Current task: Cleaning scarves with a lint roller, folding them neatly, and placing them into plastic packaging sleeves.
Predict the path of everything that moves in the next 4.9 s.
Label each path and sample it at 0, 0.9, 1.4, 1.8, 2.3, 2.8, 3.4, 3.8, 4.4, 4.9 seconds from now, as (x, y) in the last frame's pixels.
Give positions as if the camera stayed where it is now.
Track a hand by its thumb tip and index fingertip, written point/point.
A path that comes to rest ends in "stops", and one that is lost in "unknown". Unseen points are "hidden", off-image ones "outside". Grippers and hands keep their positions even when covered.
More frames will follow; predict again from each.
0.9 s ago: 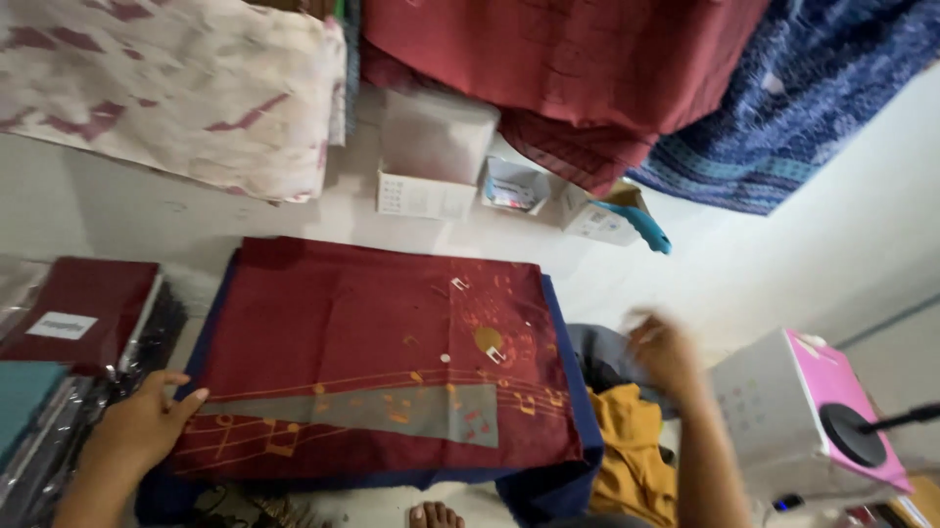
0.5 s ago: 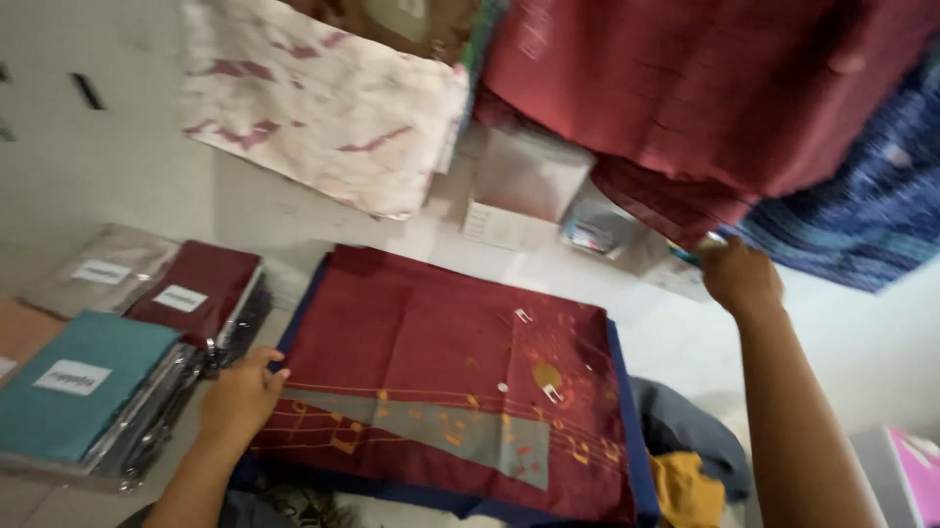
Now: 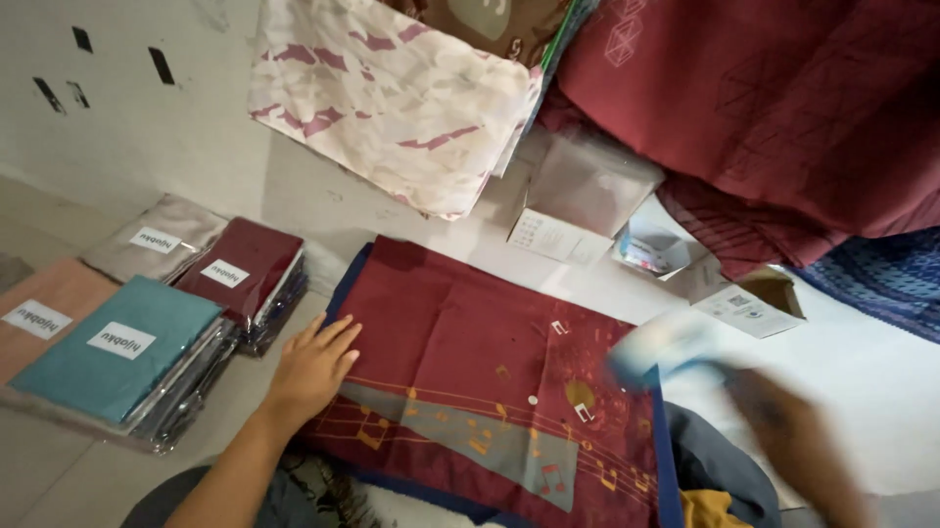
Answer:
blue-handled lint roller: (679, 353) (598, 447) (587, 391) (448, 330) (654, 412) (472, 314) (648, 380) (607, 394) (811, 335) (791, 312)
left hand: (353, 356)/(354, 328) (358, 356)/(361, 327) (381, 337)/(380, 310) (384, 332)/(384, 302) (391, 336)/(389, 309) (400, 312)/(402, 281) (404, 309)/(402, 279) (402, 310)/(400, 280) (392, 295)/(393, 262) (368, 401)/(383, 407)
right hand: (725, 409)/(715, 373) (640, 469)/(611, 439) (614, 407)/(602, 384) (482, 341)/(464, 321) (691, 425)/(668, 401) (504, 319)/(494, 302) (679, 391)/(661, 369) (649, 401)/(629, 376) (858, 384)/(847, 357) (856, 364)/(876, 354)

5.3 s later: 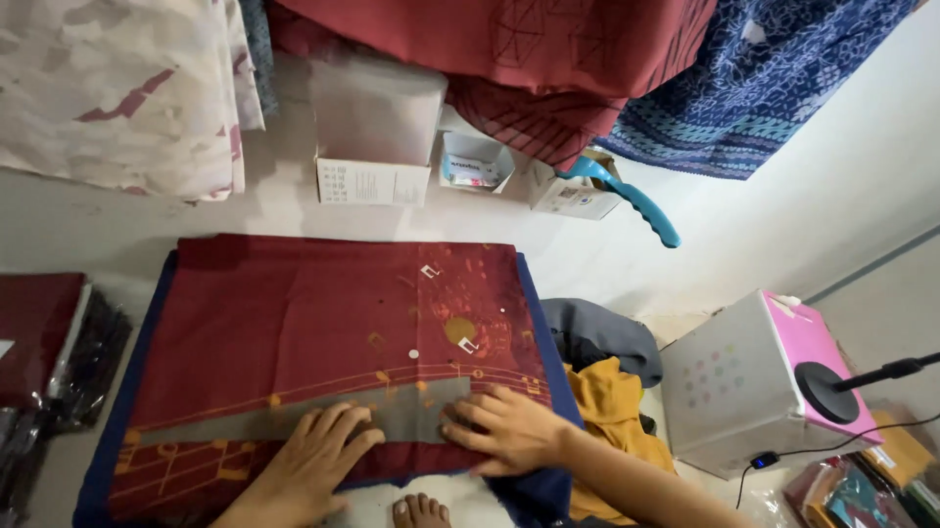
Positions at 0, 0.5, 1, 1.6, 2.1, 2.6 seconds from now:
maroon scarf with music print: (338, 364) (353, 343) (356, 330) (356, 301) (362, 308) (367, 394)
left hand: (346, 497)/(375, 438) (221, 447)/(230, 440) (140, 394)/(151, 385) (154, 270)/(141, 259) (202, 271)/(193, 260) (145, 359)/(131, 358)
right hand: (474, 460)/(448, 415) (540, 430)/(523, 415) (552, 376)/(543, 374) (535, 275)/(539, 267) (497, 279)/(500, 274) (531, 353)/(519, 338)

